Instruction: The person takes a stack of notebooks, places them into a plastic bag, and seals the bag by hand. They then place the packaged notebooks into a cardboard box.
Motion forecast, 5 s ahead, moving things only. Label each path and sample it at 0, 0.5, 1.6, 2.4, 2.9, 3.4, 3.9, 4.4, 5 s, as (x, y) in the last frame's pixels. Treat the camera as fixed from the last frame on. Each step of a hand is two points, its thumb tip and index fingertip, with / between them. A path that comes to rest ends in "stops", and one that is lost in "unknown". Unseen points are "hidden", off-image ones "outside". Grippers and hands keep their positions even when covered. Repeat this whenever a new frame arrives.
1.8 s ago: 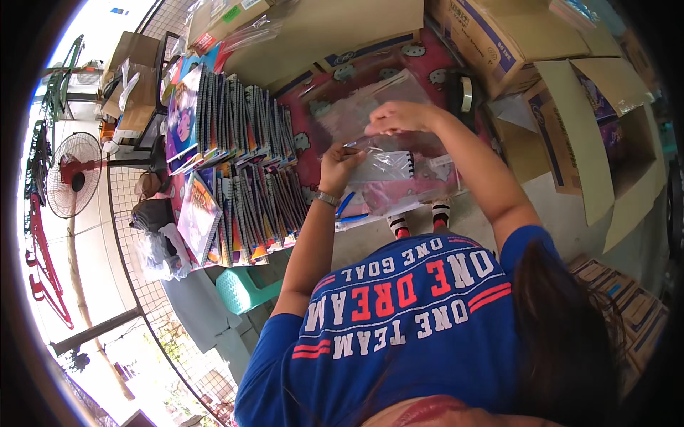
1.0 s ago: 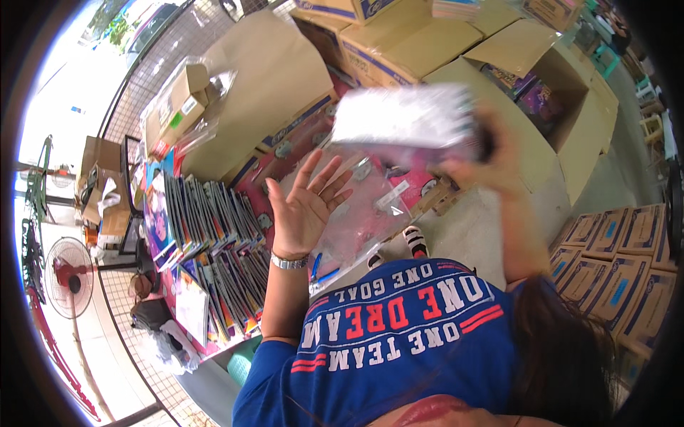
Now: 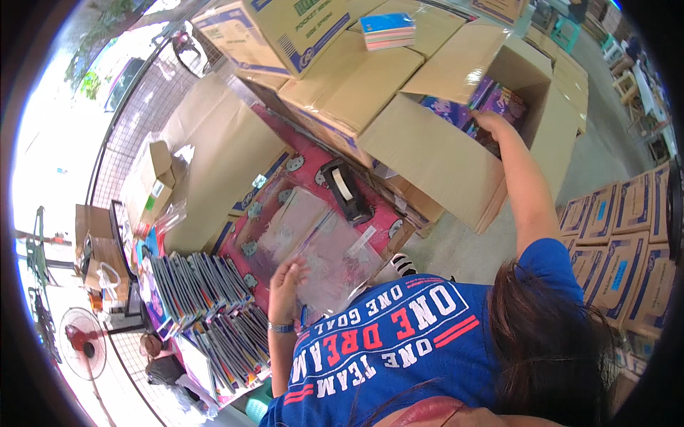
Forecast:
plastic-wrapped pack of purple notebooks: (496, 107) (441, 138) hidden hidden hidden hidden hidden hidden hidden
stack of spiral notebooks with blue back cover: (200, 365) (200, 365) (222, 342) (222, 358) (244, 375) (262, 418) (294, 306) (318, 249) (327, 254)
left hand: (293, 265)/(297, 257) (162, 372)/(164, 373) (198, 342)/(210, 342) (203, 360)/(208, 357) (223, 384)/(228, 377) (248, 398)/(249, 378) (278, 315)/(294, 293) (326, 268)/(295, 259) (332, 269)/(316, 260)
right hand: (470, 112)/(477, 117) (288, 210)/(282, 209) (228, 340)/(240, 312) (216, 358)/(215, 317) (235, 374)/(220, 339) (252, 412)/(229, 426) (314, 291)/(294, 276) (347, 250)/(335, 227) (350, 254)/(333, 230)

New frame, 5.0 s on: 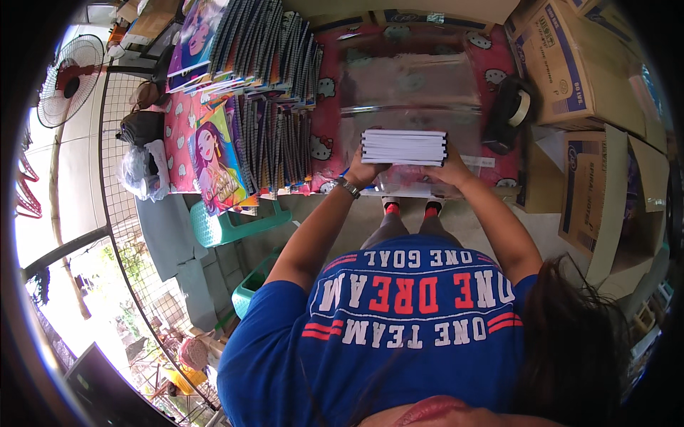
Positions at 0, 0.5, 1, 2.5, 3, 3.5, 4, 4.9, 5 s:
stack of spiral notebooks with blue back cover: (404, 148) (411, 145) (412, 149) (411, 148) (406, 142) (408, 99) stops
notebook with yellow-green girl cover: (218, 162) (218, 162) (229, 227) hidden hidden hidden hidden hidden hidden
clear plastic wrapping sheet: (406, 174) (406, 174) (406, 174) (406, 174) (406, 174) (406, 174) (408, 148) (416, 123) (416, 120)
left hand: (391, 164)/(385, 140) (288, 183)/(250, 164) (248, 259)/(241, 244) (396, 166)/(389, 131) (388, 162)/(394, 138) (380, 77)/(371, 69) (353, 177)/(346, 170) (332, 110)/(330, 108) (385, 129)/(378, 109)
right hand: (421, 169)/(430, 133) (424, 170)/(430, 148) (426, 168)/(429, 153) (421, 165)/(435, 135) (408, 163)/(430, 118) (435, 95)/(444, 120) (391, 176)/(398, 165) (470, 104)/(465, 98) (469, 105)/(464, 99)

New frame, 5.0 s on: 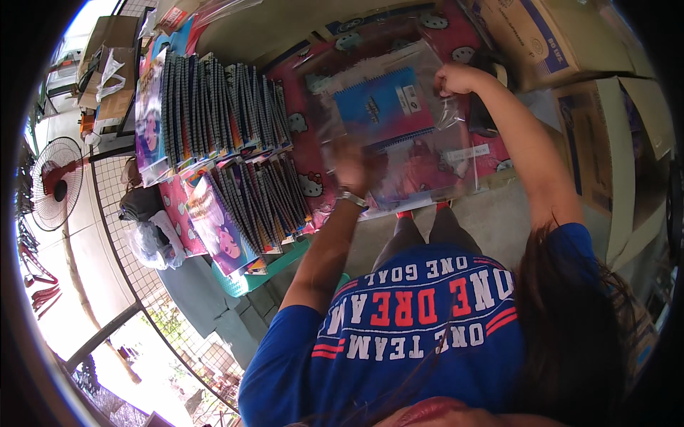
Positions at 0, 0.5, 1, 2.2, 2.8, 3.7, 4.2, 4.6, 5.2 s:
stack of spiral notebooks with blue back cover: (383, 108) (379, 106) (381, 109) (380, 116) (378, 116) (376, 111) (365, 112) (367, 112) (375, 119)
clear plastic wrapping sheet: (393, 133) (387, 117) (375, 99) (390, 114) (388, 110) (389, 106) (375, 98) (371, 106) (376, 126)
left hand: (368, 146)/(354, 129) (405, 156)/(392, 127) (407, 158)/(394, 125) (355, 133)/(343, 117) (374, 126)/(357, 110) (389, 130)/(366, 111) (397, 143)/(372, 117) (397, 144)/(377, 123) (340, 99)/(330, 110)
right hand: (446, 94)/(439, 89) (409, 58)/(410, 65) (371, 52)/(367, 50) (380, 109)/(379, 103) (437, 70)/(436, 63) (495, 121)/(493, 123) (379, 121)/(385, 122) (387, 123)/(382, 113) (387, 137)/(389, 146)

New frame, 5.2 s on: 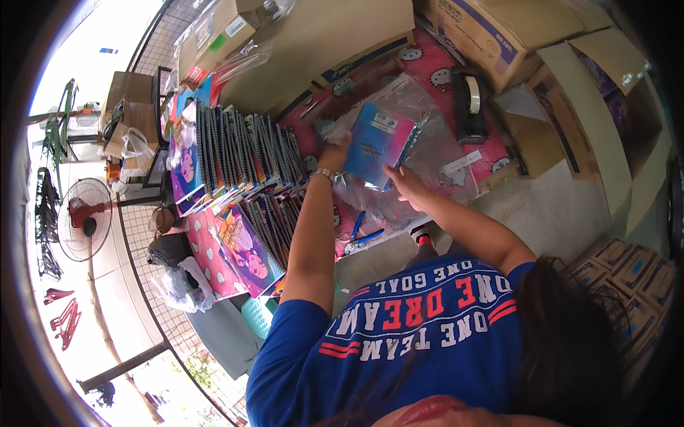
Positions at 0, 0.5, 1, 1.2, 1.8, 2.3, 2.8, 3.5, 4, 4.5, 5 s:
stack of spiral notebooks with blue back cover: (379, 146) (413, 169) (413, 167) (413, 172) (418, 162) (410, 168) (407, 173) (416, 169) (419, 174) (412, 169) (413, 170)
clear plastic wrapping sheet: (379, 149) (410, 159) (414, 158) (411, 157) (419, 149) (409, 153) (410, 160) (418, 159) stops
left hand: (348, 134)/(342, 146) (382, 149)/(372, 164) (359, 182)/(368, 161) (393, 184)/(392, 163) (437, 200)/(413, 159) (435, 198)/(422, 162) (411, 205)/(402, 162) (401, 172)/(397, 154) (399, 166)/(395, 157) (395, 153)/(393, 148) (397, 151)/(396, 139)
right hand: (391, 160)/(396, 170) (430, 143)/(447, 140) (456, 169)/(447, 154) (435, 188)/(426, 169) (478, 128)/(477, 129) (422, 153)/(427, 152) (430, 181)/(428, 165) (424, 162)/(408, 128) (414, 138)/(412, 116) (476, 146)/(476, 147) (444, 135)/(444, 137)

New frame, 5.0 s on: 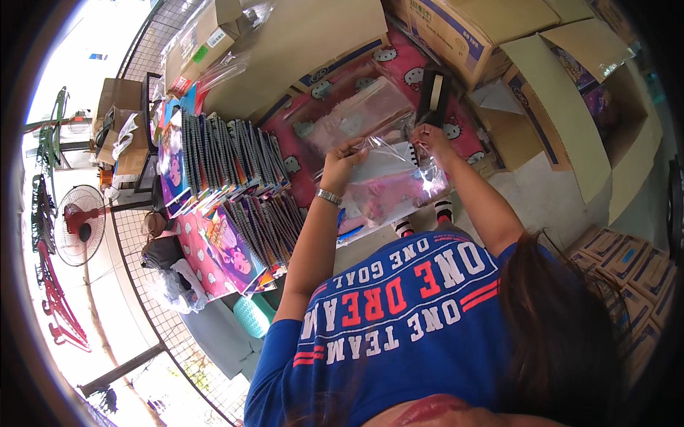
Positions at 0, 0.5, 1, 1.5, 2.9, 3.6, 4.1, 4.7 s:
clear plastic wrapping sheet: (385, 155) (384, 156) (383, 155) (386, 156) (382, 161) (387, 156) (386, 155) (373, 169)
left hand: (365, 151)/(364, 140) (364, 152)/(363, 142) (362, 151)/(362, 144) (364, 152)/(363, 144) (359, 159)/(357, 149) (365, 154)/(363, 145) (369, 151)/(367, 141) (360, 199)/(367, 196)
right hand: (413, 133)/(413, 134) (450, 133)/(450, 137) (454, 141)/(456, 140) (451, 141)/(450, 143) (481, 106)/(493, 93) (453, 116)/(453, 117) (379, 131)/(390, 127) (364, 192)/(346, 154)

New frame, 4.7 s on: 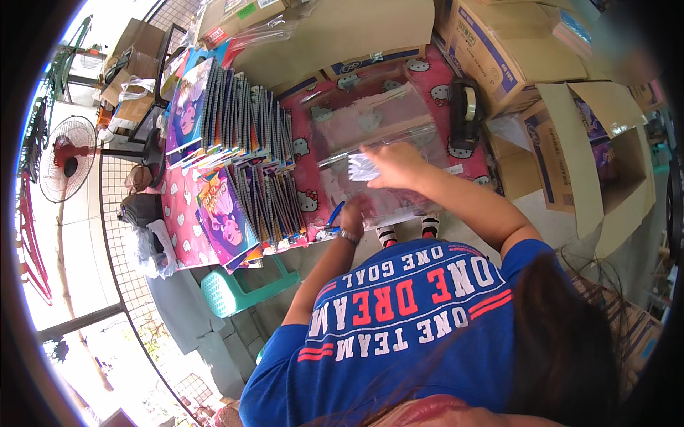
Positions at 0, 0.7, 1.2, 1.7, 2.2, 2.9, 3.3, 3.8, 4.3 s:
stack of spiral notebooks with blue back cover: (385, 171) (377, 181) (376, 182) (375, 186) (381, 183) (382, 176) stops
left hand: (362, 196)/(369, 194) (359, 178)/(352, 157) (344, 160)/(337, 150) (369, 218)/(363, 197) (377, 190)/(374, 177) (403, 217)/(397, 181) (398, 213)/(393, 180) (401, 211)/(392, 178) (386, 211)/(389, 186)
right hand: (376, 187)/(366, 147) (399, 173)/(400, 140) (410, 149)/(404, 138) (412, 191)/(396, 185) (393, 168)/(383, 166) (454, 149)/(452, 151) (389, 152)/(397, 152) (377, 169)/(362, 125) (397, 153)/(414, 111)

